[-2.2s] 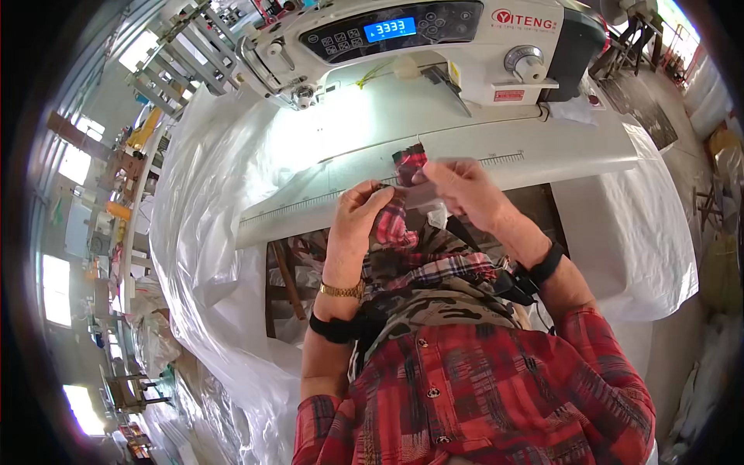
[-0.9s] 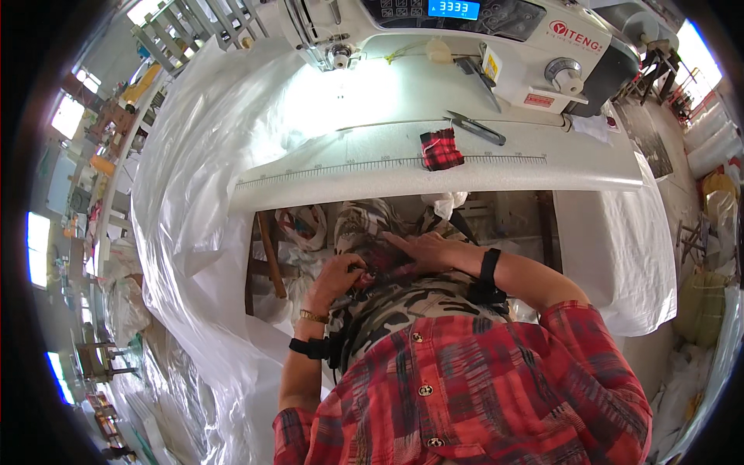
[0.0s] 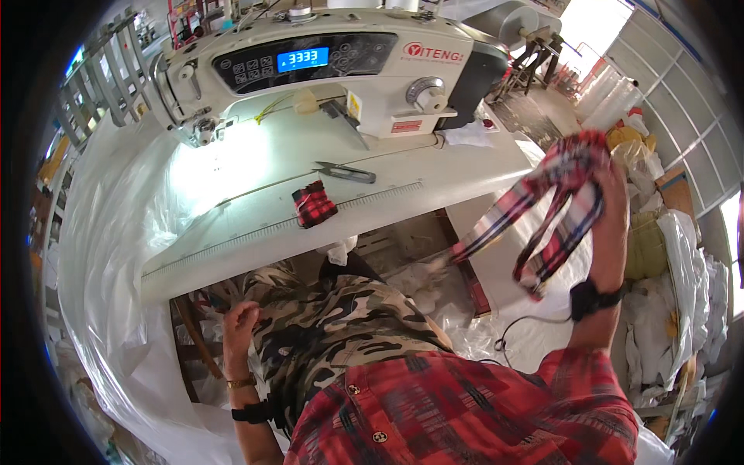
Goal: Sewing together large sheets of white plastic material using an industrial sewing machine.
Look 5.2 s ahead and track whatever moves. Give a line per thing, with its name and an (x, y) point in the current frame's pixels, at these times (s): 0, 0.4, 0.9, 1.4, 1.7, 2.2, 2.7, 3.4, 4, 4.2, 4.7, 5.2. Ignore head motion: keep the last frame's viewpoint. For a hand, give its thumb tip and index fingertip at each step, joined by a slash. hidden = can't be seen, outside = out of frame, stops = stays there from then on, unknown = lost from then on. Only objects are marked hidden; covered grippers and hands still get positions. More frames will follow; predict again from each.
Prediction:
small folded red plaid fabric piece: (313, 205) (313, 205) (313, 205) (303, 202) (313, 214) (260, 253) (242, 361) (240, 378) (249, 377) (250, 378) (257, 377) (248, 373)
long plaid fabric strip: (560, 186) (572, 83) (492, 141) (484, 143) stops
left hand: (256, 309)/(258, 306) (246, 308)/(246, 301) (239, 313)/(236, 303) (243, 289)/(247, 276) (213, 222)/(220, 210) (208, 207)/(213, 197) (185, 216)/(186, 206) (156, 236)/(159, 227) (169, 218)/(173, 212) (169, 218)/(173, 211) (179, 213)/(186, 207) (197, 205)/(202, 202)
right hand: (600, 168)/(592, 143) (620, 59)/(620, 58) (498, 138)/(514, 127) (323, 242)/(309, 209) (330, 224)/(319, 213) (276, 252)/(272, 245) (266, 359)/(253, 353) (271, 401)/(256, 372) (281, 400)/(265, 380) (283, 397)/(266, 380) (288, 401)/(283, 383) (277, 392)/(267, 383)

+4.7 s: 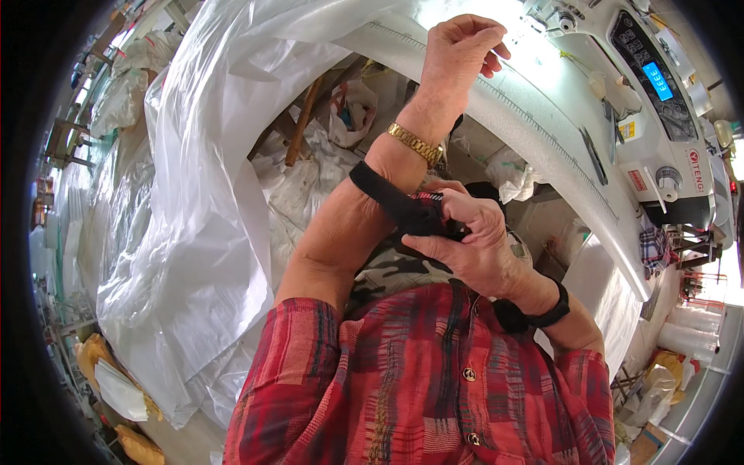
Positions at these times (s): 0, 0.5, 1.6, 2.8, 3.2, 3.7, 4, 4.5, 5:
small folded red plaid fabric piece: (429, 198) (436, 184) (429, 178) (410, 177) (413, 172) (423, 172) (421, 168) (415, 173) (355, 216)
left hand: (503, 30)/(508, 34) (513, 44)/(514, 48) (508, 53)/(510, 55) (484, 42)/(490, 42) (476, 29)/(480, 29) (481, 31)/(484, 34) (485, 30)/(488, 33) (495, 37)/(497, 40) outside
right hand: (408, 246)/(428, 228) (420, 228)/(419, 212) (415, 222)/(423, 212) (423, 199)/(437, 188) (400, 232)/(412, 221) (399, 215)/(413, 216) (396, 216)/(409, 218) (388, 219)/(390, 223) (443, 197)/(445, 187)

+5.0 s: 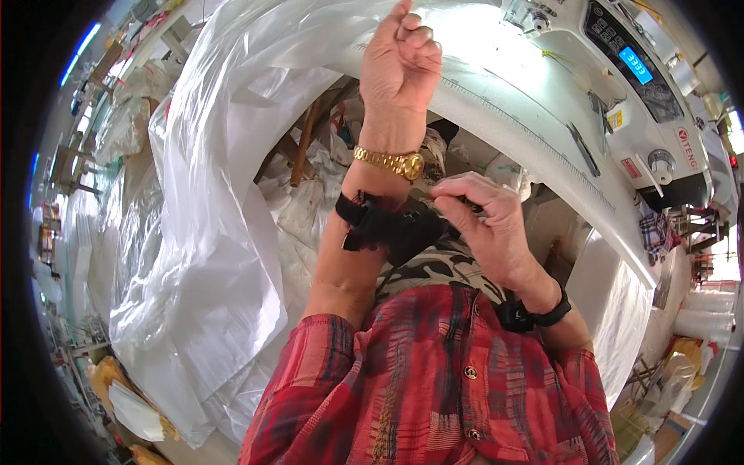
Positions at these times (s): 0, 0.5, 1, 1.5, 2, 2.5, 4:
dark metal thread snips: (584, 149) (584, 149) (584, 149) (590, 147) (590, 98) (609, 109) (609, 109)
glossy translucent plastic sheet: (215, 163) (215, 163) (215, 163) (215, 163) (215, 163) outside (356, 82)
left hand: (390, 15)/(407, 5) (401, 22)/(413, 12) (411, 118)/(414, 119) (435, 134)/(438, 135) (396, 73)/(397, 53) (320, 61)/(320, 23) (257, 215)/(244, 220)
right hand: (441, 201)/(442, 192) (411, 218)/(416, 210) (581, 160)/(590, 154) (573, 170)/(575, 161) (569, 116)/(570, 114) (491, 86)/(486, 68) (550, 101)/(544, 90)

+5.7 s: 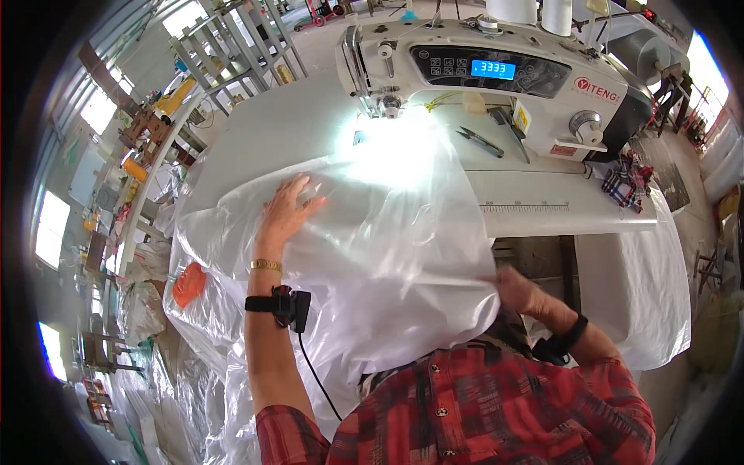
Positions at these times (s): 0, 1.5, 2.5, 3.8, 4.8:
small folded red plaid fabric piece: (281, 302) (337, 284) (306, 284) stops
glossy translucent plastic sheet: (349, 273) (324, 256) (351, 255) stops
left hand: (322, 201)/(305, 180) (385, 175)/(374, 169) (358, 168)/(342, 154) (352, 168)/(338, 149) (357, 162)/(342, 152)
right hand: (475, 287)/(472, 284) (387, 184)/(397, 157) (597, 292)/(618, 273) (606, 304)/(624, 287) (619, 304)/(618, 301)

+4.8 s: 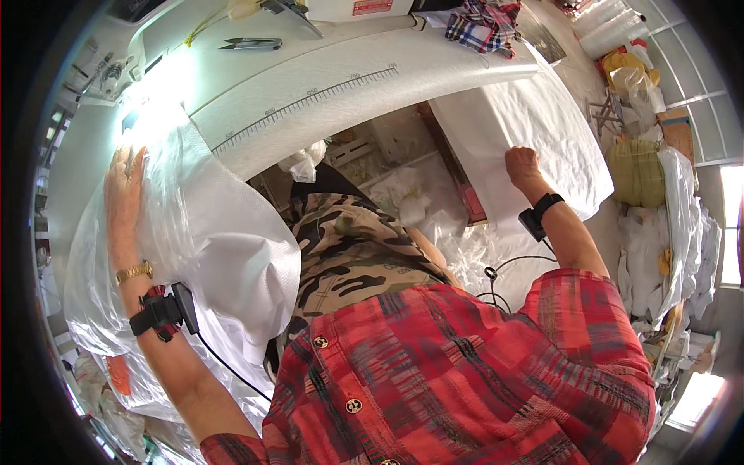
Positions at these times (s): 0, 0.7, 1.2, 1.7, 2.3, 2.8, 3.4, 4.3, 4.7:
white woven plastic sheet: (529, 145) (525, 147) (567, 137) (563, 183) (514, 210) (464, 208) (576, 213) (580, 221) (588, 204)
left hand: (139, 151)/(128, 148) (133, 161)/(122, 156) (140, 146)/(123, 136) (413, 320)/(448, 204) (398, 303)/(402, 299) (224, 346)/(222, 343) (260, 323)/(267, 304) (382, 298)/(410, 280) (99, 265)/(97, 239)
right hand: (516, 165)/(513, 162) (592, 129)/(593, 124) (685, 145)/(690, 141) (693, 190)/(706, 179) (672, 146)/(681, 138) (649, 174)/(653, 172) (526, 129)/(524, 109) (677, 109)/(674, 106) (615, 121)/(625, 123)

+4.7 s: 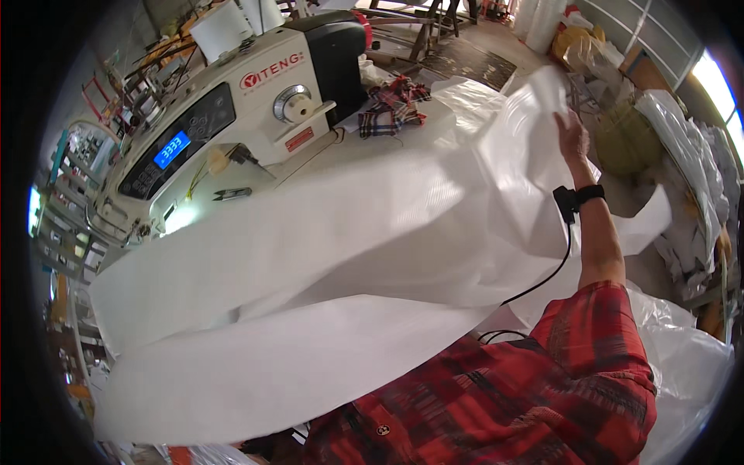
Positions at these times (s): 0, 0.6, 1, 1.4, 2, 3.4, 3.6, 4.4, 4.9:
white woven plastic sheet: (372, 262) (333, 287) (351, 241) (357, 240) (365, 260) (152, 406) (132, 438) (191, 447) (192, 453)
left hand: (162, 351)/(157, 336) (185, 384)/(177, 370) (202, 401)/(192, 388) (216, 412)/(203, 399) (220, 434)/(203, 421) outside outside outside outside
right hand: (558, 113)/(571, 108) (469, 302)/(477, 255) (592, 205)/(596, 199) (652, 180)/(654, 171) (515, 169)/(522, 146) (302, 256)/(288, 214) (161, 439)/(130, 435) outside outside

